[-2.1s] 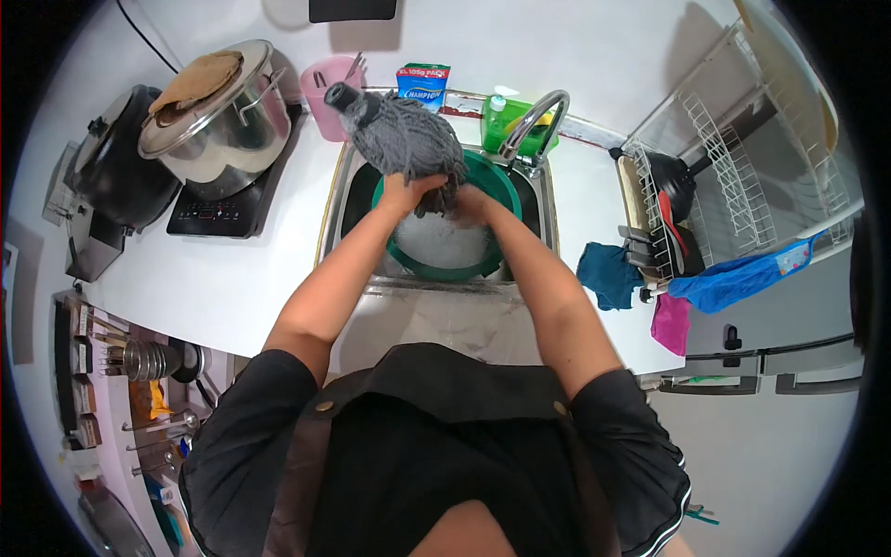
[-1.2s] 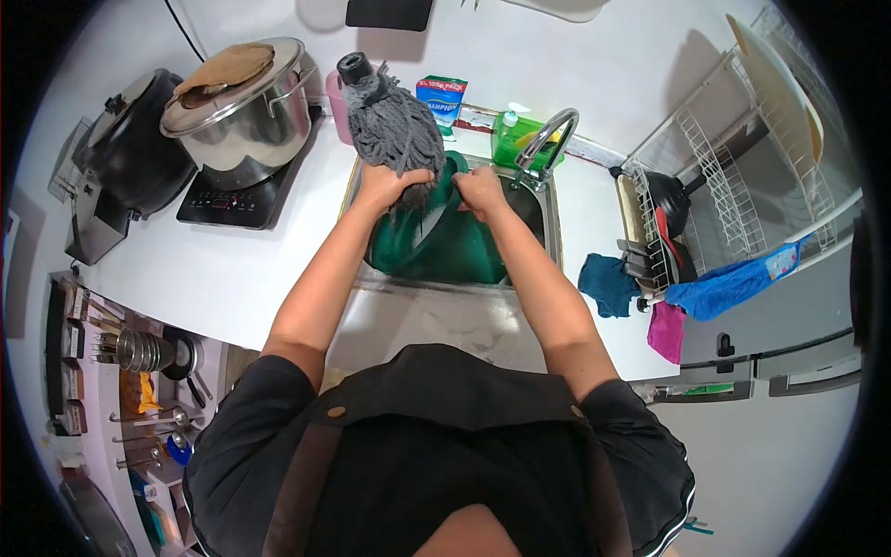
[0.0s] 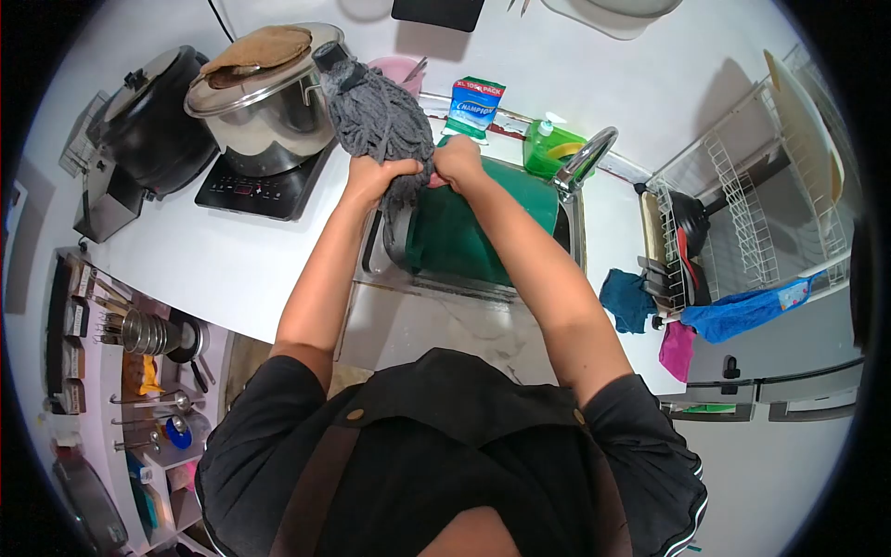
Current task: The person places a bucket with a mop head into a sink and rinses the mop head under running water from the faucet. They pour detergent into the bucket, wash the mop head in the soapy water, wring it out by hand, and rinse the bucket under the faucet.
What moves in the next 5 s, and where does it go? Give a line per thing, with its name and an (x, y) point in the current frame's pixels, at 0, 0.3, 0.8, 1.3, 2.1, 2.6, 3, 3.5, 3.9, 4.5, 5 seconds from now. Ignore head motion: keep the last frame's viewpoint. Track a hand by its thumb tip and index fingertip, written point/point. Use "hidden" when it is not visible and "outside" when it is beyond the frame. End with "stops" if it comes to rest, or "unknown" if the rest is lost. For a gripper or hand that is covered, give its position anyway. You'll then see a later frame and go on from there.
gray string mop head: (376, 116) (355, 117) (392, 106) (403, 137) (377, 175) (391, 171) (397, 170) (408, 162) (394, 136) (402, 134) (388, 124)
green plastic bucket: (476, 223) (465, 212) (470, 241) (499, 230) stops
left hand: (415, 167)/(406, 143) (396, 166)/(386, 144) (439, 167)/(402, 128) (473, 195)/(443, 159) (462, 226)/(402, 153) (472, 221)/(411, 146) (463, 232)/(430, 182) (449, 216)/(429, 184) (439, 189)/(419, 158) (445, 183)/(429, 156) (430, 172)/(408, 144)
right hand: (431, 153)/(441, 161) (412, 163)/(417, 160) (492, 168)/(493, 175) (462, 225)/(465, 202) (410, 238)/(408, 228) (439, 218)/(439, 217) (510, 193)/(509, 198) (525, 206)/(516, 207) (527, 219)/(517, 217) (496, 187)/(490, 208) (492, 191)/(486, 198)

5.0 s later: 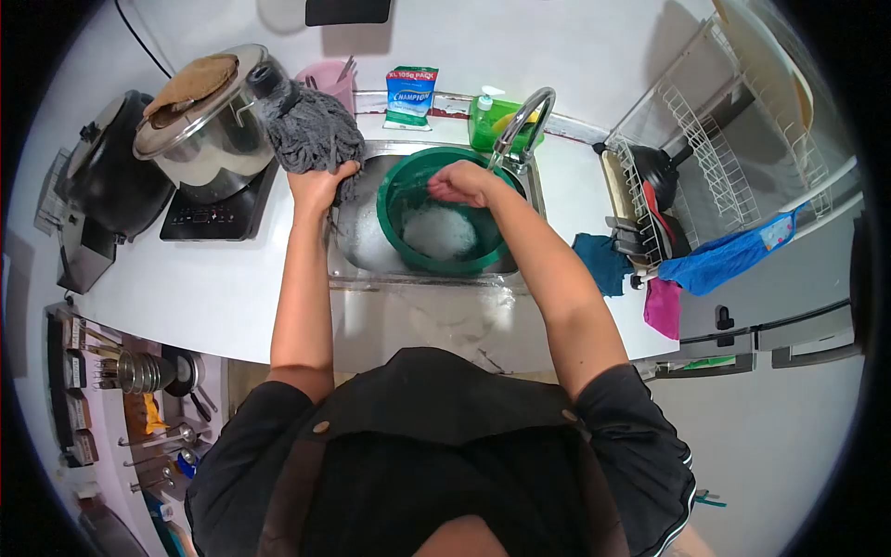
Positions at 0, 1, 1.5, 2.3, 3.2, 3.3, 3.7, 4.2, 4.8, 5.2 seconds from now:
gray string mop head: (310, 130) (312, 153) (311, 157) (304, 171) (315, 170) (315, 169) (310, 171) (299, 174) stops
left hand: (357, 168)/(334, 144) (365, 189)/(342, 166) (366, 189)/(343, 165) (359, 199)/(337, 177) (365, 201)/(344, 178) (364, 199)/(344, 178) (359, 202)/(339, 181) (353, 203)/(332, 181) stops
right hand: (434, 175)/(429, 183) (432, 163)/(421, 166) (426, 188)/(418, 192) (454, 171)/(438, 173) (464, 183)/(453, 186) (471, 185)/(461, 187) (493, 174)/(493, 171) (458, 164)/(468, 147) (380, 158)/(384, 150) (402, 156)/(406, 143)

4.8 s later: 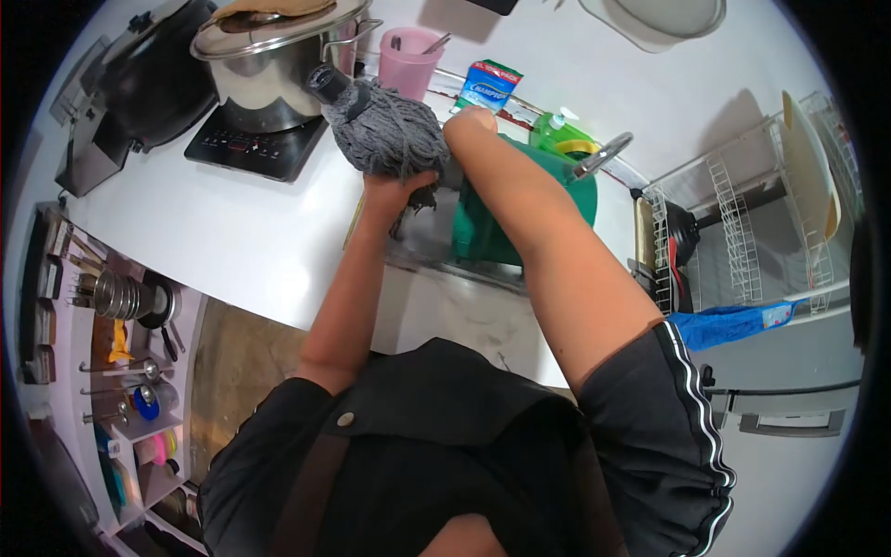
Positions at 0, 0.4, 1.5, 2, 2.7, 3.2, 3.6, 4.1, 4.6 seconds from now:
gray string mop head: (384, 131) (378, 133) (362, 138) (367, 130) (372, 127) (359, 136) (376, 134) (386, 133) (365, 139)
green plastic bucket: (519, 202) (522, 217) (505, 212) (504, 213) (543, 196) (519, 221) stops
left hand: (435, 178)/(419, 149) (432, 181)/(414, 149) (416, 180)/(400, 156) (426, 175)/(408, 148) (430, 175)/(416, 147) (417, 177)/(401, 151) (428, 181)/(412, 151) (433, 182)/(422, 158) (420, 184)/(402, 156)
right hand: (456, 142)/(460, 136) (479, 148)/(484, 136) (503, 125)/(511, 128) (563, 213)/(561, 188) (596, 215)/(592, 194) (574, 236)/(580, 226) (535, 196)/(532, 199) (558, 176)/(550, 188) (542, 185)/(537, 190)

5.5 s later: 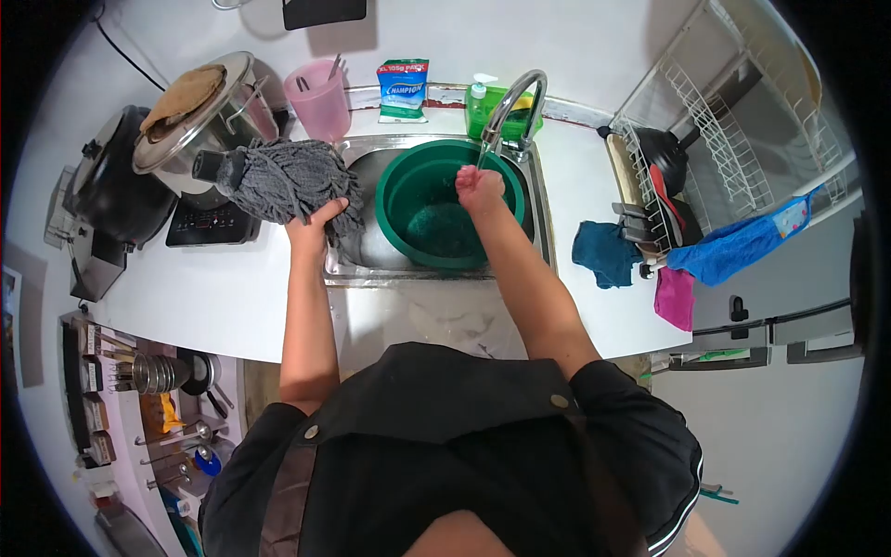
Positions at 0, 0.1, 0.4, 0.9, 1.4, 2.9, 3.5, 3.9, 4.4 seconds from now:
gray string mop head: (285, 180) (292, 177) (299, 177) (298, 181) (298, 181) (297, 182) (295, 181) (266, 192) (255, 194)
green plastic bucket: (448, 205) (448, 205) (448, 205) (448, 205) (448, 205) (448, 205) (446, 206) (441, 192) (451, 169)
left hand: (342, 204)/(324, 182) (347, 200)/(331, 180) (354, 202)/(338, 181) (354, 206)/(335, 183) (354, 207)/(336, 184) (352, 207)/(332, 184) (348, 212)/(325, 188) (327, 210)/(308, 190) (314, 208)/(298, 189)
right hand: (476, 170)/(471, 167) (455, 165)/(445, 167) (460, 164)/(443, 164) (442, 159)/(433, 165) (467, 204)/(458, 201) (467, 183)/(463, 186) (482, 151)/(478, 166) (514, 186)/(512, 182) (516, 171)/(511, 166)

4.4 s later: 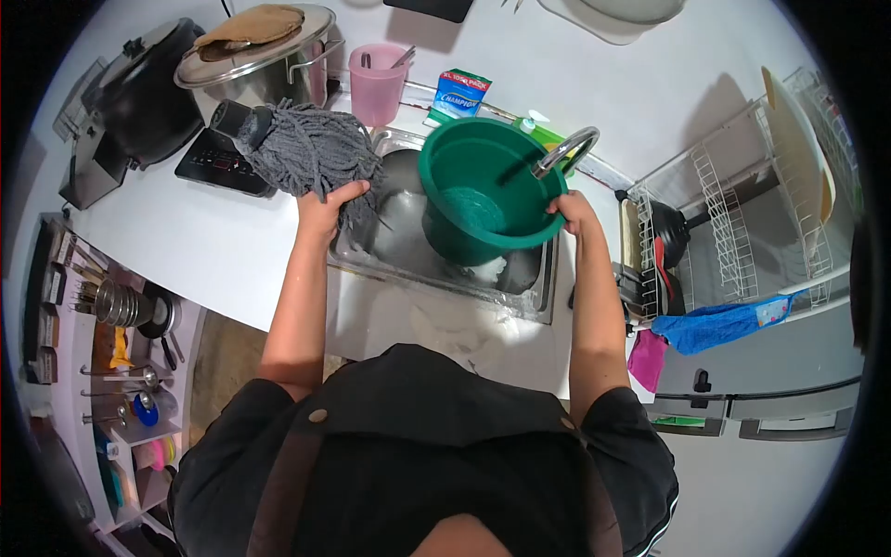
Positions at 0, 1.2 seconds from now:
green plastic bucket: (490, 191) (429, 222)
right hand: (544, 210)/(540, 204) (461, 234)/(474, 203)

